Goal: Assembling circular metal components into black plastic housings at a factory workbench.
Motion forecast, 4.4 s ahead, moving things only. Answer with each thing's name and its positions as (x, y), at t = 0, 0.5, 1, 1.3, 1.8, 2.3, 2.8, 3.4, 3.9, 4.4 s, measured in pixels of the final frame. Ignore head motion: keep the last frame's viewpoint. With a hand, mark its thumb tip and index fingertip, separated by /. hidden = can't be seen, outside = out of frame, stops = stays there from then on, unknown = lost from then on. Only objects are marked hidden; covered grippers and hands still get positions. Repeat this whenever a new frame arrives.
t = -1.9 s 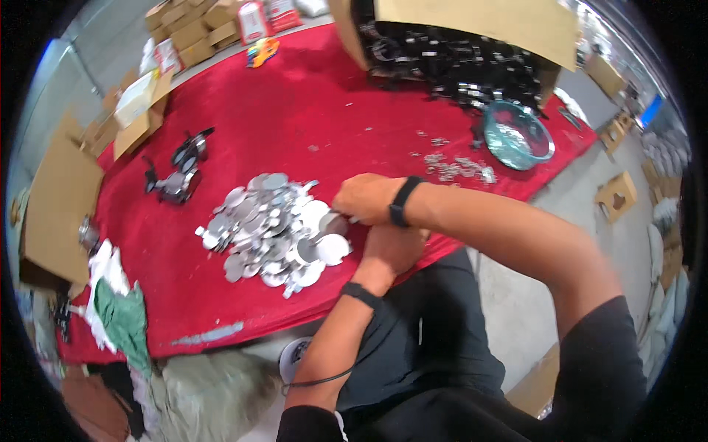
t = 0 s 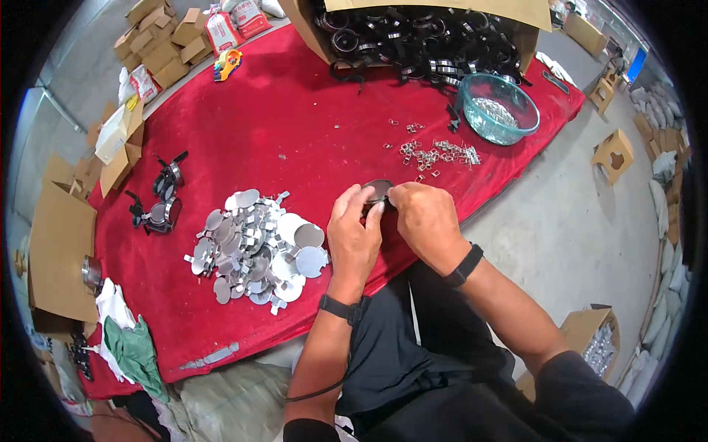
black plastic ring housing with handle: (379, 202) (366, 209) (378, 207) (381, 205) (378, 202) (379, 201) (379, 204) (377, 206) (373, 205) (372, 202)
round metal lid with tab: (377, 190) (362, 196) (372, 193) (373, 192) (371, 185) (372, 183) (373, 182) (372, 184) stops
small wire spring clip: hidden hidden (428, 178) (428, 178) (381, 197) (377, 194) (375, 195) (373, 198) (369, 199) (367, 201)
left hand: (377, 205)/(364, 189) (360, 219)/(357, 199) (380, 225)/(370, 198) (381, 220)/(375, 192) (373, 210)/(369, 188) (372, 198)/(372, 187) (371, 200)/(367, 186) (366, 202)/(365, 189) (362, 204)/(361, 190) (362, 207)/(361, 192)
right hand: (392, 198)/(397, 198) (370, 192)/(376, 205) (437, 174)/(440, 171) (434, 173)/(437, 171) (394, 197)/(392, 191) (390, 199)/(383, 191) (389, 200)/(382, 187) (396, 217)/(385, 193) (394, 221)/(383, 197) (460, 167)/(455, 154)

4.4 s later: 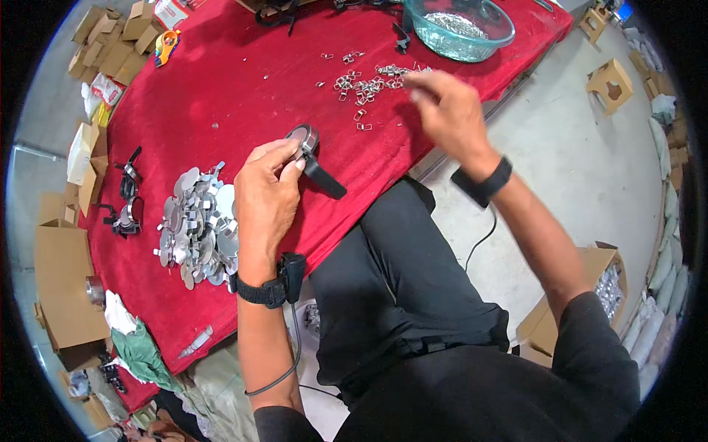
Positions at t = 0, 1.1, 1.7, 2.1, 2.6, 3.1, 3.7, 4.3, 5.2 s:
thin metal hinge pin: hidden hidden hidden hidden hidden (417, 66) (337, 128) (308, 152) (308, 156)
right hand: (412, 94)/(404, 78) (426, 53)/(423, 51) (425, 57)/(421, 51) (423, 57)/(422, 57) (426, 65)/(426, 63) (422, 58)/(420, 54) (345, 133)/(333, 129) (319, 147)/(317, 145) (318, 148)/(312, 148)

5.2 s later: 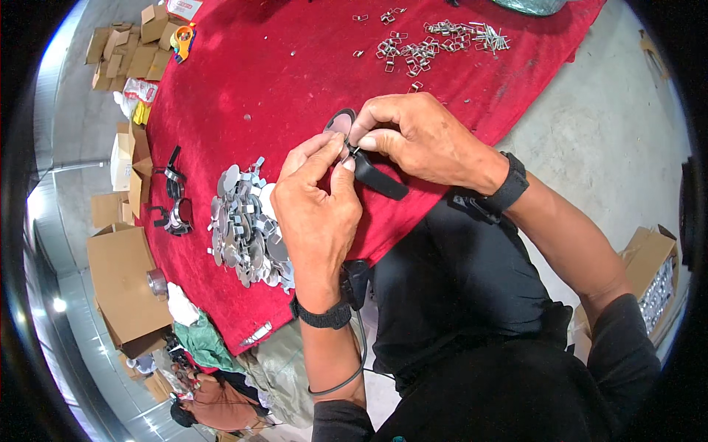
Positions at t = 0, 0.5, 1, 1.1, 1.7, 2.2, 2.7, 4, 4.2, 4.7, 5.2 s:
black plastic ring housing with handle: (352, 149) (353, 147) (354, 144) (355, 144) (354, 137) (367, 137) (362, 138) (367, 120) (369, 121) (362, 132) (370, 118)
round metal lid with tab: (341, 125) (342, 123) (342, 123) (344, 122) (342, 120) (353, 120) (351, 122) (356, 113) (354, 110) (350, 121) (359, 112)
black plastic handle piece: outside outside outside outside outside outside outside (379, 111) (372, 143) (407, 144) hidden
left hand: (342, 163)/(339, 139) (343, 159)/(339, 135) (344, 157)/(340, 134) (346, 158)/(342, 134) (345, 147)/(338, 128) (375, 153)/(348, 126) (401, 162)/(349, 130) (377, 137)/(362, 112) (387, 136)/(361, 110) (397, 163)/(341, 122) (392, 142)/(361, 105)
right hand: (365, 139)/(358, 138) (364, 133)/(356, 134) (374, 140)/(369, 134) (374, 147)/(368, 140) (384, 173)/(358, 138) outside outside (376, 130)/(401, 119) (395, 134)/(412, 126) (421, 134)/(425, 126) (377, 133)/(402, 108)

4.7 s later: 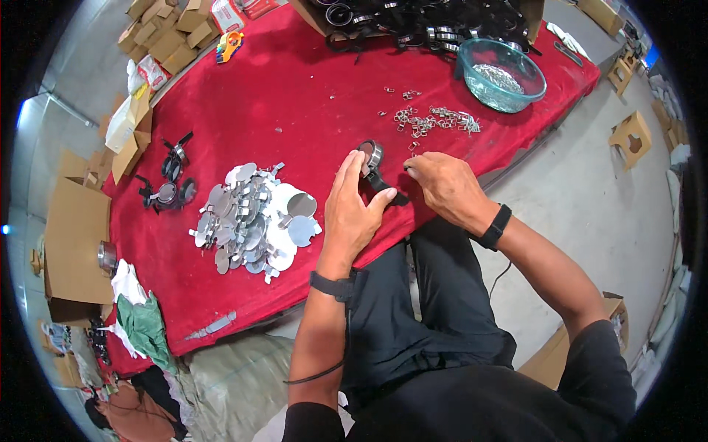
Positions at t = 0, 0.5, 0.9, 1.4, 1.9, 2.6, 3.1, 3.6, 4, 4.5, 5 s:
black plastic ring housing with handle: (372, 164) (381, 156) (385, 153) (385, 158) (380, 165) (390, 158) (389, 160) (383, 163) (384, 162) (213, 161) (180, 166)
round metal lid with tab: (366, 154) (375, 150) (379, 147) (379, 149) (375, 154) (387, 149) (386, 148) (379, 152) (378, 152) (212, 154) (181, 165)
black plastic handle piece: (409, 169) hidden hidden hidden (407, 157) hidden hidden (427, 140) (442, 146) stops
black plastic ring housing with handle: hidden hidden hidden (294, 85) (294, 85) (294, 85) (294, 85) (294, 85) (294, 85) (294, 85) (313, 100)
left hand: (390, 191)/(359, 153) (390, 176)/(377, 145) (393, 179)/(380, 144) (396, 183)/(375, 150) (396, 195)/(372, 152) (398, 177)/(388, 144) (400, 178)/(388, 145) (398, 194)/(375, 150) (385, 184)/(362, 153) (363, 190)/(360, 171) (369, 185)/(358, 164)
right hand: (413, 172)/(416, 169) (383, 166)/(402, 156) (389, 163)/(404, 158) (394, 170)/(405, 167) (408, 161)/(407, 150) (400, 164)/(409, 155) (395, 164)/(404, 156) (427, 146)/(428, 140) (401, 196)/(404, 183) (254, 134)/(245, 119) (323, 105)/(317, 98)

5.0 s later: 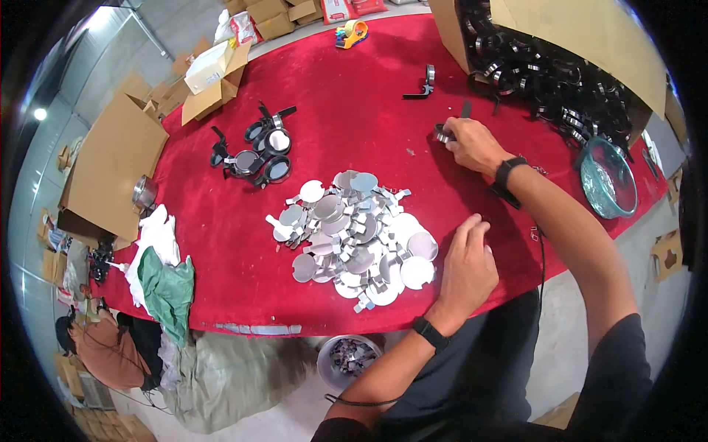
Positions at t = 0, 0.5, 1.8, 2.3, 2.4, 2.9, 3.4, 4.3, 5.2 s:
black plastic ring housing with handle: (446, 133) (496, 227) (501, 228) (495, 228) (494, 228) (494, 233) (493, 231) (497, 235) (502, 238)
round metal lid with tab: hidden hidden (502, 181) (503, 216) (502, 215) (502, 222) (504, 221) (502, 223) (498, 235)
left hand: (486, 247)/(485, 223) (503, 241)/(492, 209) (514, 255)/(481, 210) (503, 257)/(479, 210) (503, 257)/(479, 209) (506, 258)/(482, 209) (505, 258)/(483, 211) (504, 258)/(489, 216) (489, 243)/(481, 225)
right hand: (454, 143)/(450, 133) (494, 207)/(491, 209) (521, 179)/(518, 176) (513, 231)/(513, 222) (512, 232)/(514, 225) (506, 249)/(510, 241) (506, 248)/(509, 241) (512, 243)/(513, 237) (509, 225)/(498, 222)

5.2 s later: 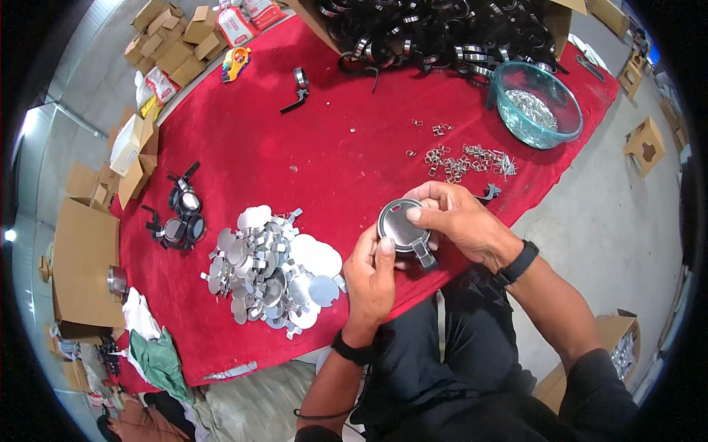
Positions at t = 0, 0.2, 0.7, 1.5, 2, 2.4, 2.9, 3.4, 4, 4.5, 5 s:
black plastic ring housing with handle: (404, 228) (402, 237) (406, 246) (406, 247) (410, 243) (412, 240) (410, 230) (405, 229) (390, 210) (399, 211) (401, 211)
round metal lid with tab: (403, 224) (402, 235) (408, 246) (409, 247) (413, 244) (415, 240) (411, 233) (405, 228) (387, 206) (392, 200) (393, 196)
left hand: (390, 238)/(383, 218) (378, 235)/(398, 223) (394, 242)/(397, 219) (397, 240)/(392, 214) (411, 238)/(397, 207) (406, 235)/(395, 205) (387, 228)/(395, 208) (402, 231)/(392, 205) (379, 215)/(366, 196) (414, 241)/(398, 203) (411, 236)/(396, 197)
right hand: (408, 211)/(401, 209) (405, 224)/(401, 210) (410, 238)/(405, 221) (409, 234)/(399, 220) (409, 228)/(399, 211) (406, 226)/(394, 209) (406, 209)/(393, 203) (396, 212)/(394, 198) (398, 193)/(391, 190) (423, 195)/(418, 192) (503, 157)/(500, 148)

